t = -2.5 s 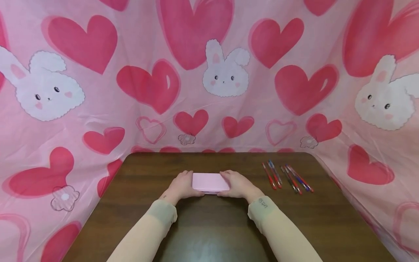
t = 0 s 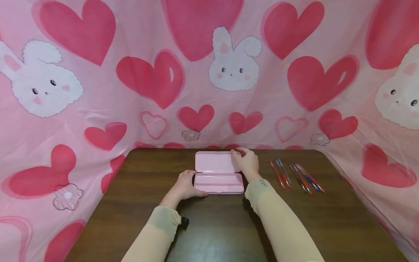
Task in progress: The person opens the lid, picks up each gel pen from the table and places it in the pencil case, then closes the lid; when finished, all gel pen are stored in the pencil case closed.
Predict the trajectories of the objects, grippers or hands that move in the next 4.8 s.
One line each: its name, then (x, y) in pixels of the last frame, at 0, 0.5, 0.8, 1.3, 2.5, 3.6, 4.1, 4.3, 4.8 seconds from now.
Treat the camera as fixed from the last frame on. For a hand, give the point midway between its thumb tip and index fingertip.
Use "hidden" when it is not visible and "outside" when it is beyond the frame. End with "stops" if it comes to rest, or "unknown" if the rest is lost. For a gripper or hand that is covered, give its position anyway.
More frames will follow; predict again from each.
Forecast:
red gel pen: (312, 179) (312, 179) (310, 178) (308, 175) (260, 159) (221, 177) stops
right hand: (235, 150) (286, 160) (311, 170) (320, 189) (268, 164) (229, 180) (249, 166) (274, 161) (311, 171)

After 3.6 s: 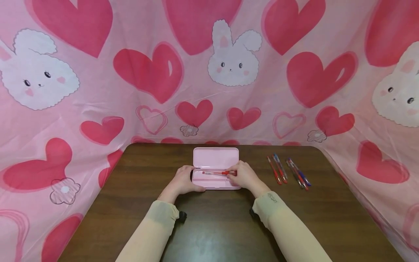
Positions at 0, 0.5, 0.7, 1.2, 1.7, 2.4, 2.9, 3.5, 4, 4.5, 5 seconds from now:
dark blue gel pen: (301, 173) (301, 173) (301, 173) (301, 173) (303, 166) (300, 168) (274, 153) (221, 169) (218, 175) stops
right hand: (227, 176) (247, 162) (271, 157) (307, 167) (306, 174) (305, 178) (278, 160) (230, 173) (225, 177) (234, 164) (278, 159)

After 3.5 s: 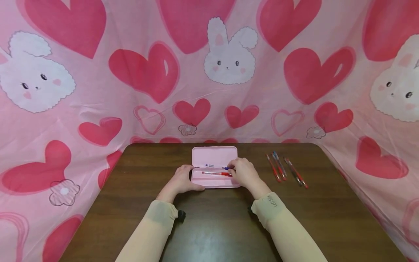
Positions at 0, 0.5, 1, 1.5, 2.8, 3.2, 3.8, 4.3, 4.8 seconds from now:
dark blue gel pen: (219, 167) (216, 174) stops
red gel pen: (297, 173) (297, 173) (297, 173) hidden (294, 169) (296, 169) (271, 157) (225, 163) (215, 171)
right hand: (229, 171) (224, 176) (233, 163) (276, 157) (303, 176) (304, 178) (279, 163) (233, 167) (221, 175)

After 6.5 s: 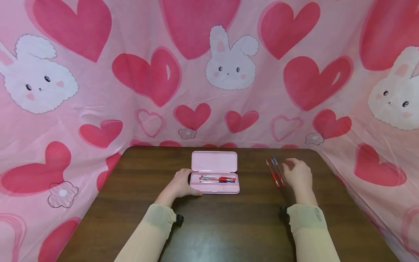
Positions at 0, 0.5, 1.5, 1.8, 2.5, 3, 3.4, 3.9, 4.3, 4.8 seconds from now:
black gel pen: (291, 174) (290, 171) (281, 167) (258, 159) (216, 174) (215, 178) stops
right hand: (287, 163) (299, 174) (287, 173) (264, 164) (220, 178) (220, 181) (234, 168) (271, 161) (282, 162) (280, 166)

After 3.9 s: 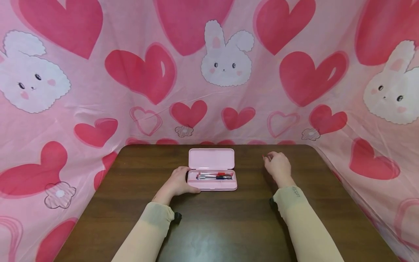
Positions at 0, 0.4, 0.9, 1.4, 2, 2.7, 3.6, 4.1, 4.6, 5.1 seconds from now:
light blue gel pen: (274, 161) (272, 159) (273, 158) (266, 155) (227, 163) (208, 177) (212, 177) stops
right hand: (268, 157) (278, 158) (277, 162) (269, 158) (228, 164) (209, 179) (260, 157) (279, 168) (280, 174) (280, 170)

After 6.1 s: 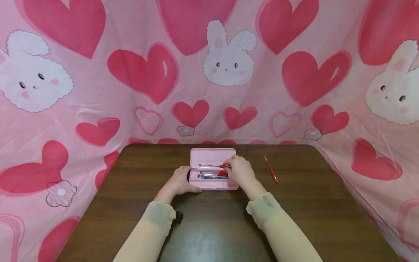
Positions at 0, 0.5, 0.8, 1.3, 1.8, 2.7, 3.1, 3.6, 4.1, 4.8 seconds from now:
red gel pen: (271, 169) (271, 169) (271, 169) (271, 169) (271, 169) (266, 163) (250, 156) (216, 168) (213, 172) (215, 172)
right hand: (224, 170) (219, 176) (222, 171) (252, 154) (272, 163) (270, 170) (254, 161) (224, 172) (219, 176) (227, 148)

